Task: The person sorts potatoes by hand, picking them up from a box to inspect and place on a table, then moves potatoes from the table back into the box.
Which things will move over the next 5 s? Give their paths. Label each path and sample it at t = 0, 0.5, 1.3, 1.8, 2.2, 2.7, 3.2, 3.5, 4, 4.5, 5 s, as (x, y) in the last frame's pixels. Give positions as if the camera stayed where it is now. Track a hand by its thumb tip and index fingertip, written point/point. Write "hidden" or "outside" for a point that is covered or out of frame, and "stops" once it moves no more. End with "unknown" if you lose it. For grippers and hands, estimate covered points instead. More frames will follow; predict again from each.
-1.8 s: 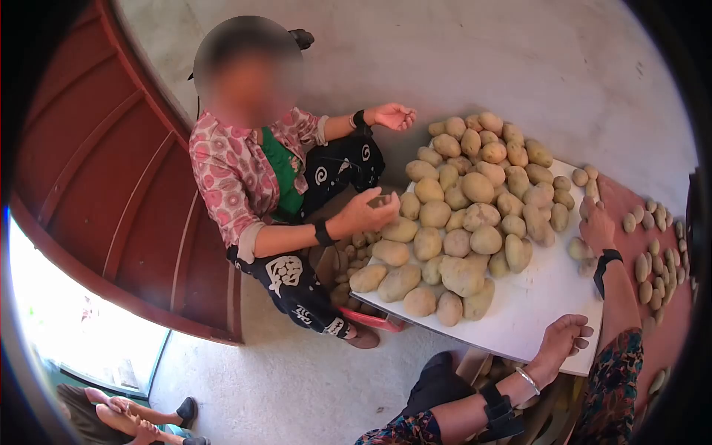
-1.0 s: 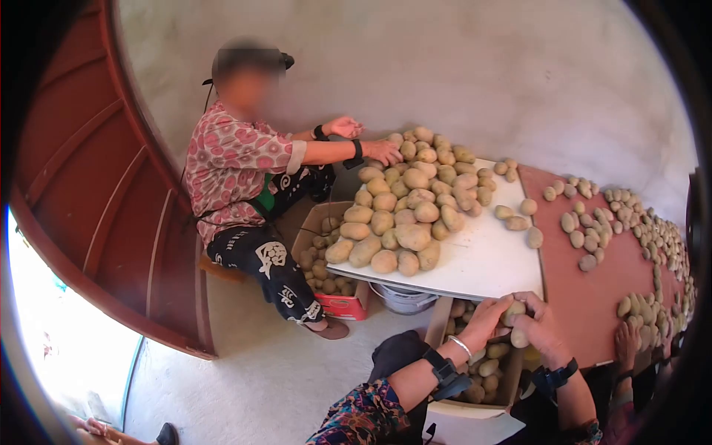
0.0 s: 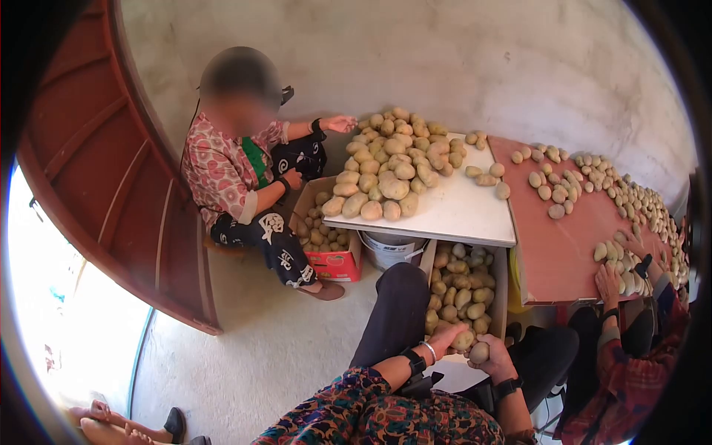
pale yellow oval potato: (462, 339) (461, 341) (468, 334) (474, 319) (464, 308) (441, 313) (454, 293) stops
round tan potato: (479, 353) (478, 351) (483, 352) (497, 335) (505, 329) (509, 332) (503, 324) (490, 330) (498, 322) (502, 285) (484, 278)
left hand: (467, 324)/(467, 332) (470, 327)/(473, 332) (478, 336)/(473, 332) (478, 336)/(476, 311) (469, 315)/(468, 303) (444, 313)/(437, 303) (430, 311)/(426, 309) (458, 322)/(459, 321) (493, 322)/(494, 315) (492, 256)/(492, 255) (480, 238)/(481, 238)
right hand: (482, 331)/(473, 341) (476, 336)/(471, 339) (483, 332)/(475, 339) (514, 312)/(491, 322) (520, 313)/(505, 316) (523, 318)/(511, 321) (516, 311)/(504, 314) (503, 310)/(487, 319) (509, 306)/(497, 310) (507, 271)/(500, 277) (490, 274)/(495, 270)

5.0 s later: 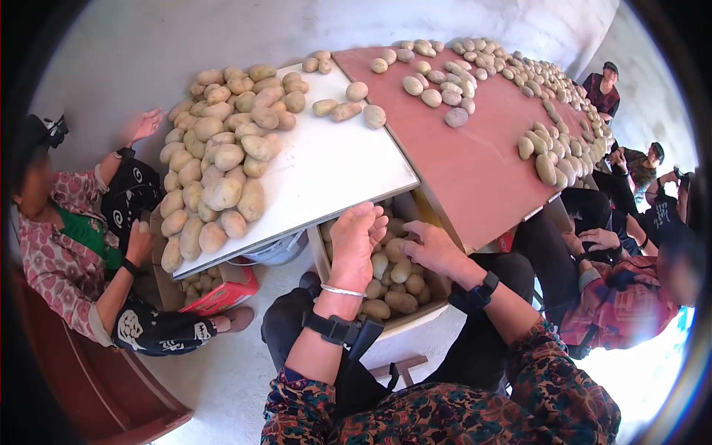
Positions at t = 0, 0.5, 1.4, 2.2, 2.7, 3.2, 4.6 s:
yellow-brown oval potato: hidden hidden (258, 114) (258, 114) (342, 125) (376, 186) (320, 212)
pale spotted oval potato: hidden hidden hidden (311, 167) (302, 183) stops
small pinkish potato: hidden hidden hidden (324, 146) (339, 149) stops
left hand: (370, 211)/(371, 205) (352, 201)/(354, 195) (342, 199)/(347, 190) (328, 205)/(322, 200) (313, 199)/(302, 196) (355, 187)/(365, 188) (311, 208)/(327, 205)
right hand: (403, 244)/(406, 229) (337, 119)/(335, 125) (279, 115)/(283, 108) (312, 127)/(305, 128) (346, 122)/(345, 116) (382, 177)/(370, 169) (294, 126)/(298, 108)

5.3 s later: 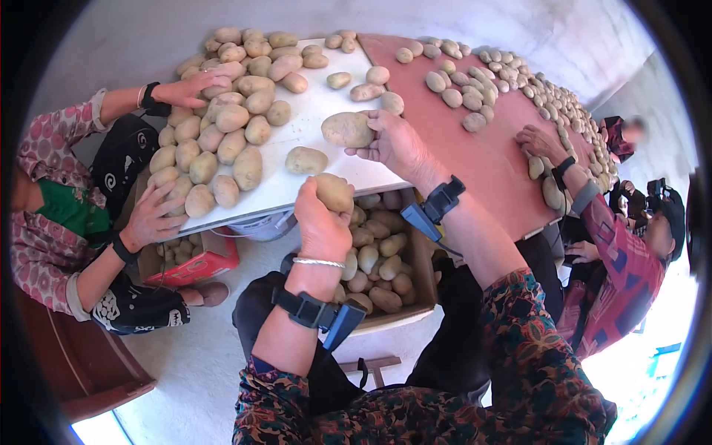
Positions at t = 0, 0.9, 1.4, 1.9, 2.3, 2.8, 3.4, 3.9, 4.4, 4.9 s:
yellow-brown oval potato: (333, 192) (366, 195) (360, 201) (377, 259) (363, 262) (348, 265) stops
large oblong potato: (348, 129) (417, 182) (427, 183) (449, 191) (448, 190) (453, 182) (447, 189) (441, 184) stops
pale spotted oval potato: (306, 160) (306, 160) (306, 160) (306, 160) (306, 160) (306, 160) (309, 158) (336, 163) (372, 157) (379, 153)
left hand: (307, 177)/(323, 174) (385, 183)/(380, 175) (364, 176)/(375, 180) (409, 253)/(396, 245) (399, 241)/(391, 239) (392, 215)/(386, 209) (320, 173)/(327, 147) (343, 158)/(343, 151) (382, 151)/(383, 129) (397, 163)/(396, 136)
right hand: (370, 119)/(354, 117) (431, 197)/(420, 169) (437, 178)/(422, 175) (461, 180)/(440, 179) (458, 183)/(438, 182) (468, 167)/(445, 174) (463, 170)/(439, 185) (456, 170)/(431, 177) (452, 182)/(430, 167) (450, 184)/(435, 164)

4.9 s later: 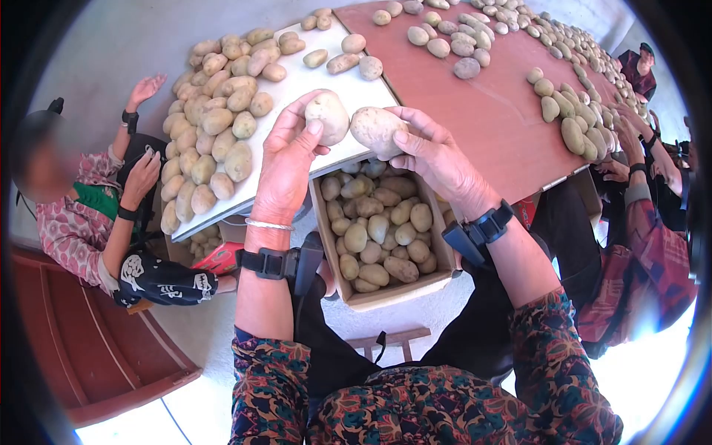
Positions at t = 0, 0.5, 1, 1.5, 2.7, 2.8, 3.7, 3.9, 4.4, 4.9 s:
large oblong potato: (379, 132) (385, 133) (444, 108) (449, 104) (416, 128) (403, 133) (386, 277) stops
pale spotted oval potato: (327, 118) (328, 126) (277, 129) (284, 145) (430, 263) stops
left hand: (322, 121)/(324, 96) (319, 120)/(324, 110) (257, 115)/(299, 112) (280, 124)/(306, 135) (387, 190)/(390, 189) (374, 168)/(386, 176) (329, 148)/(329, 147) (307, 142)/(310, 139) (305, 138)/(308, 132) (299, 132)/(302, 124)
right hand: (398, 129)/(386, 114) (405, 125)/(386, 123) (472, 94)/(438, 97) (479, 94)/(445, 98) (445, 110)/(416, 118) (431, 120)/(404, 133) (407, 244)/(404, 241) (410, 220)/(410, 220) (395, 268)/(392, 252) (368, 268)/(369, 263)

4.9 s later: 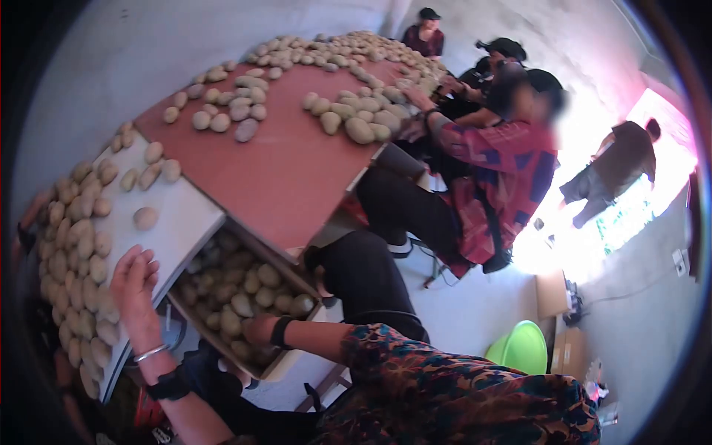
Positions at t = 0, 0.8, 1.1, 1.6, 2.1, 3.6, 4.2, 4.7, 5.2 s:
small pinkish potato: (145, 218) (145, 218) (145, 218) (138, 213) (139, 187) (114, 234) (109, 218) stops
left hand: (139, 256)/(139, 248) (167, 280)/(162, 276) (158, 281)/(154, 275) (161, 277)/(155, 272) (169, 277)/(161, 272) stops
right hand: (257, 340)/(256, 336) (248, 333)/(243, 326) (164, 237)/(168, 235) (140, 223)/(141, 207) (135, 196)/(142, 178) (131, 236)/(130, 232) (131, 210)/(133, 202) (166, 181)/(178, 175) (157, 186)/(168, 175)

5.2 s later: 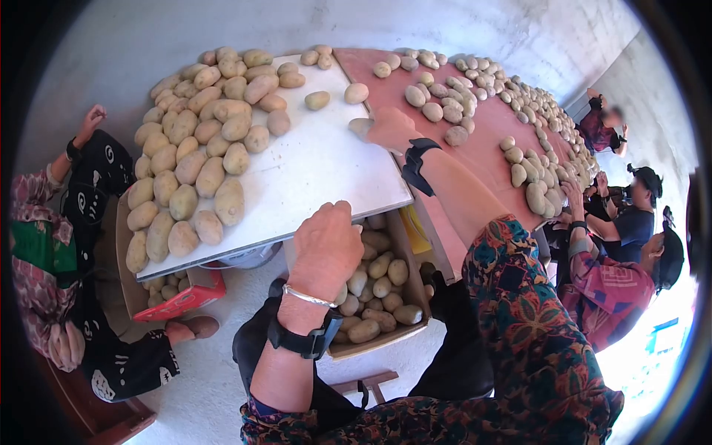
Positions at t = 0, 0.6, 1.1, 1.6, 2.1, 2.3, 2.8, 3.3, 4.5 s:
slender pinkish-tan potato: hidden hidden (397, 185) (421, 228) (437, 200) (440, 198) (426, 203) (436, 213) (438, 215)
pale dark-blotched potato: (363, 128) (350, 137) (367, 155) (403, 185) (417, 200) (438, 213) (434, 213) (409, 236) hidden
left hand: (355, 230)/(345, 218) (359, 231)/(349, 221) (345, 203)/(334, 184) (380, 185)/(371, 176) (372, 190)/(385, 178) (390, 197)/(403, 186) (419, 218)/(405, 198) (396, 248)/(379, 226) (385, 273)/(379, 250)
right hand: (362, 130)/(373, 127) (359, 149)/(358, 129) (381, 149)/(355, 157) (407, 174)/(370, 166) (444, 158)/(419, 157) (450, 158)/(425, 155) (443, 172)/(410, 163) (425, 222)/(425, 209) (426, 225)/(423, 214)

